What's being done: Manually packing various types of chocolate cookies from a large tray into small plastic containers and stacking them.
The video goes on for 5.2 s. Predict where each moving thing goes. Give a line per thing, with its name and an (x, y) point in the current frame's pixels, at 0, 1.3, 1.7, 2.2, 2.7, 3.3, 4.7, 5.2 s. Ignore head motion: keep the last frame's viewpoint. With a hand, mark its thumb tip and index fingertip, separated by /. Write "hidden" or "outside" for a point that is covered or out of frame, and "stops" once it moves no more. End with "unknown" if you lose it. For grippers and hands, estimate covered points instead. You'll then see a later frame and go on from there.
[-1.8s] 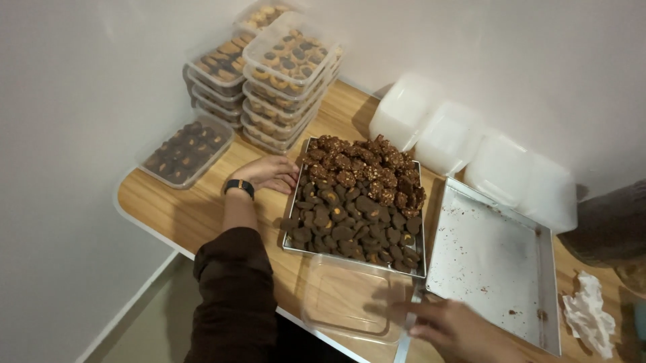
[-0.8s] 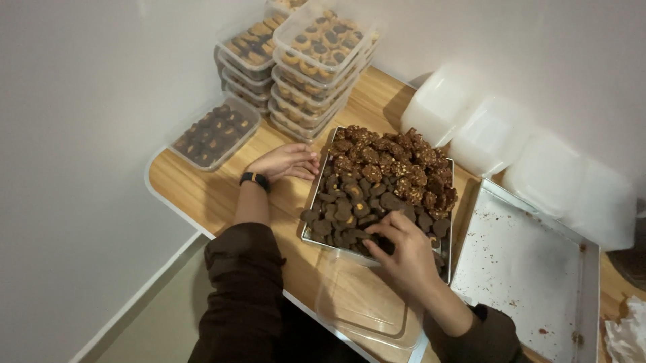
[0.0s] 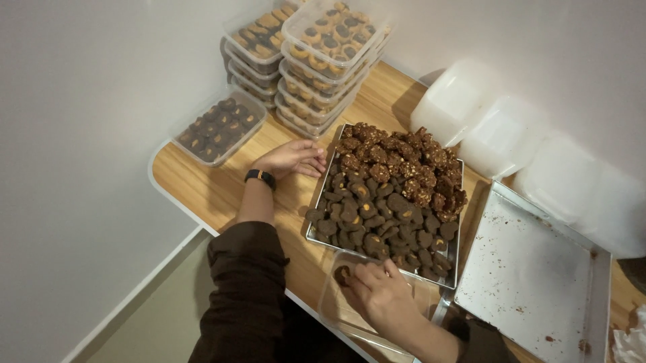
left hand: (324, 152)/(324, 157) (324, 152)/(327, 157) (324, 152)/(329, 156) (331, 151)/(332, 154) (332, 157)/(328, 161) (333, 163)/(327, 164) (327, 159)/(326, 162) (327, 160)/(327, 161)
right hand: (343, 285)/(349, 278) (341, 280)/(344, 273) (338, 285)/(338, 278) (449, 337)/(458, 316) (464, 328)/(471, 309) (433, 340)/(431, 314) (411, 233)/(419, 223) (417, 237)/(418, 219)

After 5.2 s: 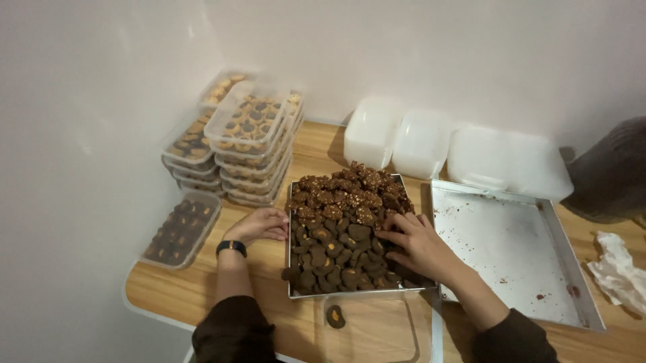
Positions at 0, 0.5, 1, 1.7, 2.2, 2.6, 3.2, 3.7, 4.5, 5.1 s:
dark chocolate cashew cookie: hidden (364, 288) (358, 319) (351, 312) stops
right hand: (387, 255)/(381, 238) (370, 299)/(367, 280) (360, 327)/(360, 311) (352, 321)/(360, 315) (356, 321)/(354, 309) (371, 264)/(373, 256) (388, 253)/(386, 249) (400, 245)/(394, 248) (397, 268)/(411, 256) (375, 329)/(367, 314)

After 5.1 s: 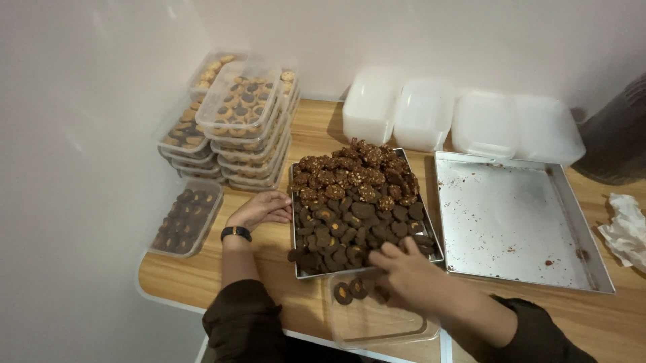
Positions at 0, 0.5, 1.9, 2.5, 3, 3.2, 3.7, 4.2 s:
dark chocolate cashew cookie: (381, 294) (375, 289) (370, 286) stops
dark chocolate cashew cookie: hidden hidden hidden hidden (390, 233) (394, 235) (395, 236) (393, 280)
right hand: (382, 304)/(373, 290) (377, 296)/(382, 289) (388, 251)/(392, 244) (380, 241)/(390, 232) (397, 232)/(402, 229) (399, 231)/(403, 225) (400, 251)/(404, 232) (397, 289)/(392, 269)

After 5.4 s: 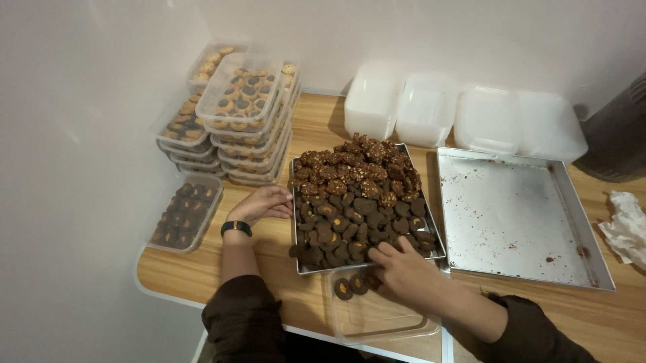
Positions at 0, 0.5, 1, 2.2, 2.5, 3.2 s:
dark chocolate cashew cookie: hidden hidden hidden (390, 290) (385, 285) (376, 285)
right hand: (374, 290)/(378, 280) (363, 288)/(366, 280) (380, 286)/(374, 276) (382, 310)/(387, 287) (383, 292)/(386, 279) (431, 271)/(420, 244)

